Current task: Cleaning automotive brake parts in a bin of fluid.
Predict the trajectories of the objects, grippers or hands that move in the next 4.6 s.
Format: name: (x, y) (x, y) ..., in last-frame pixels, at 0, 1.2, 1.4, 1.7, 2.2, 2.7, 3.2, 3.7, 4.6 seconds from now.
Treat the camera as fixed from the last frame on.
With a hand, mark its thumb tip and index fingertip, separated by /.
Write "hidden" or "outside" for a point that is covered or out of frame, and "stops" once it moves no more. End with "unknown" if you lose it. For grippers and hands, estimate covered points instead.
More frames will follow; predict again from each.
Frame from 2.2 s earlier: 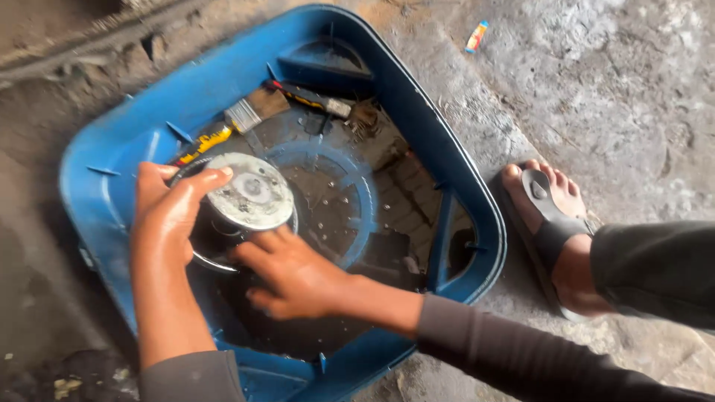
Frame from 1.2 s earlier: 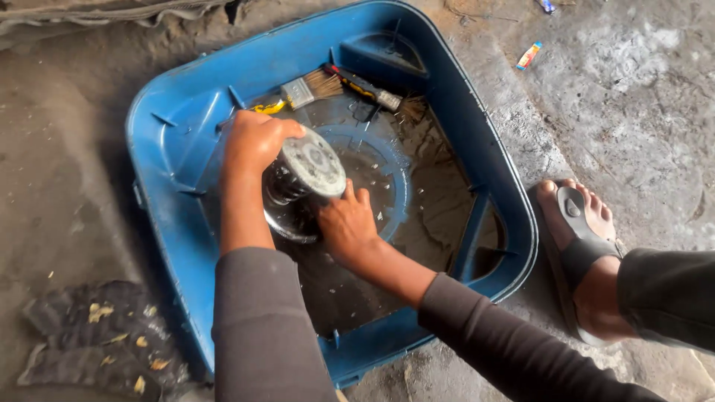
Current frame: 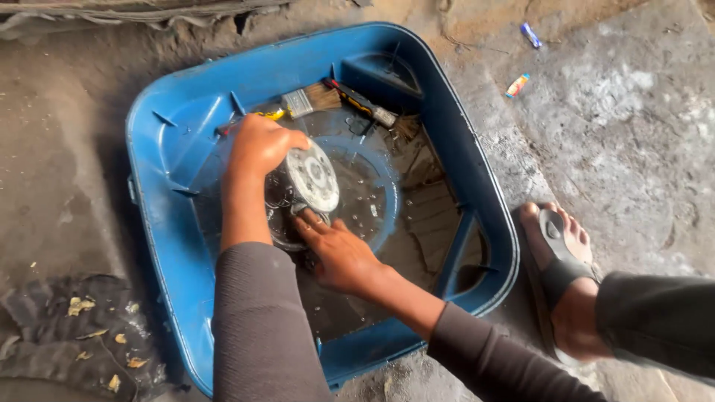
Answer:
black brake chamber with spring and silver disc: (295, 188) (291, 187) (292, 185) (285, 186) (289, 185) (292, 186) (287, 188) (285, 199) (278, 195)
small dark scrubbing rag: (299, 211) (418, 238) (411, 240) (341, 198) (282, 228) (322, 228) (359, 228) (395, 255) hidden
left hand: (306, 139)/(294, 138) (293, 134)/(277, 137) (291, 129)/(277, 137) (292, 132)/(281, 143) (288, 132)/(274, 141) (290, 135)/(275, 145) (288, 137)/(272, 144) (289, 139)/(274, 147) (236, 136)/(226, 138)
right hand: (324, 264)/(299, 212) (424, 240)/(425, 221) (426, 260)/(425, 221) (336, 218)/(343, 187) (304, 271)/(277, 230) (275, 259)/(264, 214) (390, 242)/(389, 235) (412, 275)/(395, 236) (205, 158)/(205, 153)

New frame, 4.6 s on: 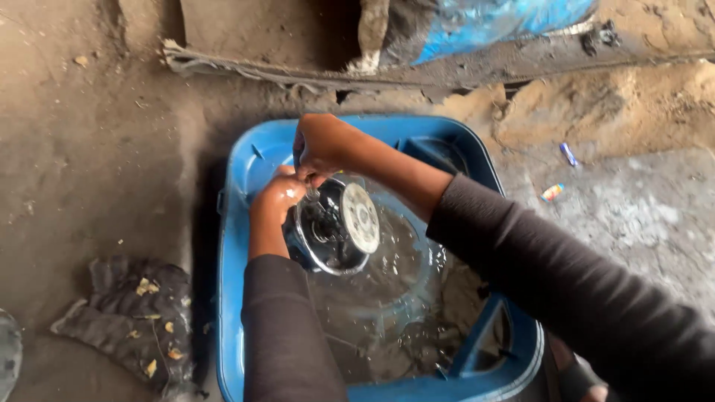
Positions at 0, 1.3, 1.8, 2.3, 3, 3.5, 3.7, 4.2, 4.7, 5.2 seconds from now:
black brake chamber with spring and silver disc: (332, 223) (344, 186) (362, 191) (367, 192) (358, 191) (373, 189) (374, 189) (364, 190) (371, 189) (360, 181)
small dark scrubbing rag: hidden hidden (440, 276) (428, 245) (370, 119) (443, 276) (456, 279) (425, 169) (362, 100) (450, 253)
left hand: (314, 167)/(302, 167) (308, 184)/(301, 168) (384, 137)/(369, 146) (373, 133)/(362, 150) (353, 140)/(356, 140) (382, 135)/(376, 133) (378, 135)/(373, 135) (373, 139)/(367, 136) (362, 148)/(351, 139) (327, 155)/(314, 148)
right hand: (302, 178)/(302, 174) (383, 164)/(389, 168) (440, 276)/(446, 253) (420, 244)/(409, 237) (366, 134)/(361, 134) (451, 282)/(454, 268) (459, 292)/(469, 261) (398, 190)/(400, 184) (360, 113)/(351, 107) (443, 272)/(456, 247)

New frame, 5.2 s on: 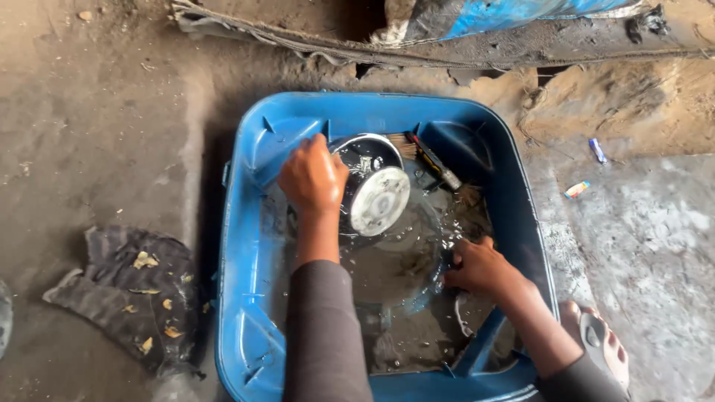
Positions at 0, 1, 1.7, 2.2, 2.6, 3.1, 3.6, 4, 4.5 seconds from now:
black brake chamber with spring and silver disc: (366, 186) (348, 188) (361, 204) (380, 210) (409, 240) (405, 259) (401, 247) (411, 242) (401, 234)
small dark scrubbing rag: (452, 264) (376, 193) (368, 145) (394, 208) (413, 256) (436, 313) (432, 285) (430, 261) (455, 269)
left hand: (334, 158)/(322, 150) (351, 131)/(341, 152) (355, 139)/(363, 146) (409, 163)/(403, 155) (436, 260)/(435, 216) (427, 235)/(415, 229) (427, 235)/(414, 223) (431, 224)/(409, 204) (426, 207)/(395, 185)
right hand: (445, 283)/(459, 257) (354, 215)/(358, 210) (362, 145)/(384, 140) (400, 188)/(405, 184) (468, 254)/(477, 241) (433, 317)/(431, 305) (390, 320)/(377, 298) (431, 272)/(424, 257) (493, 264)/(481, 270)

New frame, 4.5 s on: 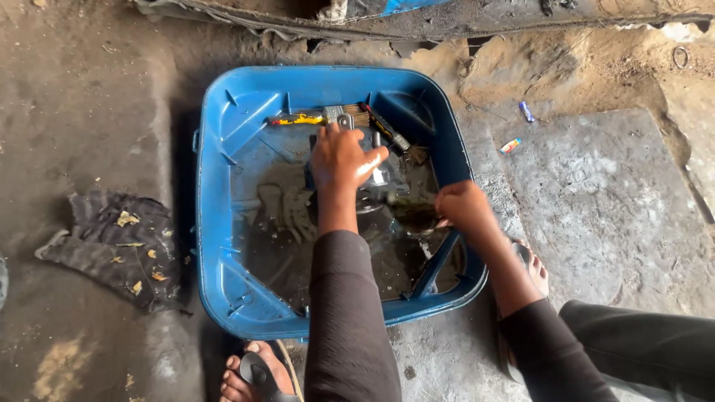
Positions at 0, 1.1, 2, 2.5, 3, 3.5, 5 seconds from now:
black brake chamber with spring and silver disc: (366, 179) (355, 170) (346, 176) (351, 171) (356, 172) (352, 172) (321, 141)
small dark scrubbing rag: (416, 211) (395, 253) (370, 170) (412, 213) (403, 257) (384, 236) (394, 238)
left hand: (386, 153)/(360, 137) (366, 135)/(350, 142) (359, 129)/(343, 133) (368, 146)/(346, 142) (371, 148)/(348, 148) (370, 146)/(349, 142) (308, 88)/(303, 92)
right hand: (447, 204)/(437, 210) (396, 282)/(396, 245) (369, 178)/(357, 167) (410, 211)/(416, 201) (421, 255)/(417, 232) (378, 238)/(372, 226) (390, 235)/(402, 237)

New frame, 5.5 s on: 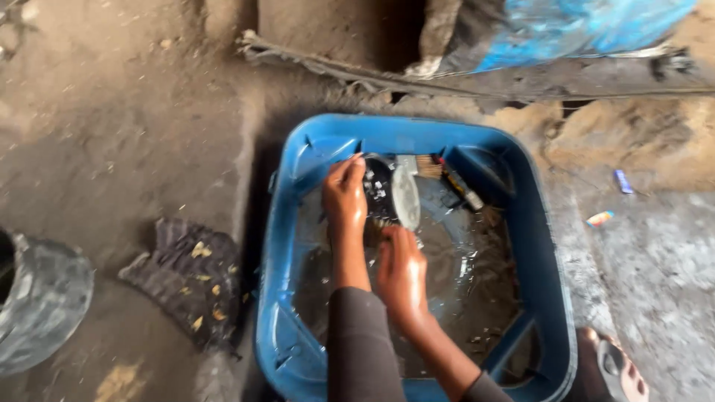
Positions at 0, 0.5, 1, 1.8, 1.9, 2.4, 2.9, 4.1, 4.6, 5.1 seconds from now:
black brake chamber with spring and silver disc: (382, 195) (381, 198) (381, 203) (383, 195) (384, 193) (382, 201) (380, 209) (391, 192) (393, 216) (388, 216)
small dark scrubbing rag: (384, 229) hidden hidden (385, 234) (387, 231) (463, 296) (400, 279) (380, 223) (457, 176) (482, 285)
left hand: (359, 161)/(359, 156) (360, 169)/(353, 173) (361, 168)/(353, 174) (361, 155)/(353, 162) (361, 153)/(354, 162) (365, 173)/(352, 162) (366, 176)/(358, 167) (390, 155)/(372, 156) (386, 180)/(372, 170) (386, 244)/(363, 228)
right hand: (389, 243)/(385, 233) (382, 242)/(378, 228) (390, 266)/(378, 229) (403, 260)/(387, 227) (405, 254)/(390, 223) (472, 291)/(473, 285) (388, 285)/(389, 267) (377, 230)/(382, 216) (442, 183)/(454, 164) (492, 264)/(502, 267)

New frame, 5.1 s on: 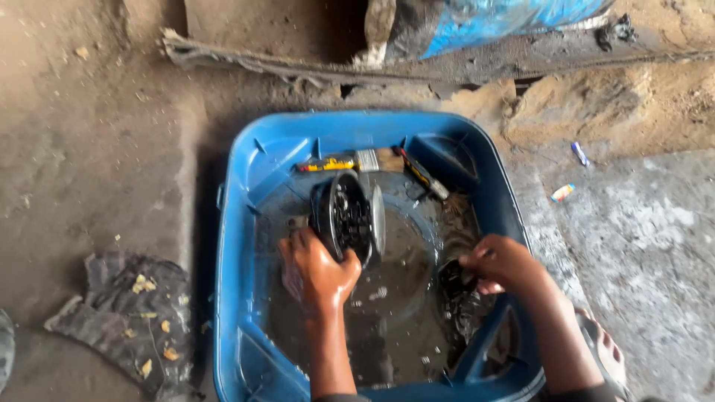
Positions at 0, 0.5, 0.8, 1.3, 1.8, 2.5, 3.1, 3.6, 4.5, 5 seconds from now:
black brake chamber with spring and silver disc: (344, 219) (353, 223) (346, 213) (346, 212) (344, 215) (331, 213) (326, 212) (335, 225) (325, 212) (325, 210)
small dark scrubbing rag: (456, 278) (463, 248) (448, 276) (366, 250) (404, 272) (452, 300) (386, 284) (401, 296) (421, 313) (422, 321)
left hand: (345, 250)/(318, 237) (357, 178)/(340, 174) (321, 172)/(310, 170) (314, 179)/(318, 169) (318, 183)/(312, 198) (291, 169)/(290, 182) (269, 170)/(280, 184) (300, 196)/(298, 182) (290, 185)/(286, 166) (291, 181)/(286, 169)
right hand: (464, 255)/(475, 256) (446, 290)/(463, 258) (444, 287)/(455, 267) (363, 293)/(362, 249) (351, 284)/(346, 269) (446, 311)/(467, 314) (360, 253)/(363, 272) (278, 171)/(272, 166) (444, 314)/(437, 289) (465, 353)/(442, 332)

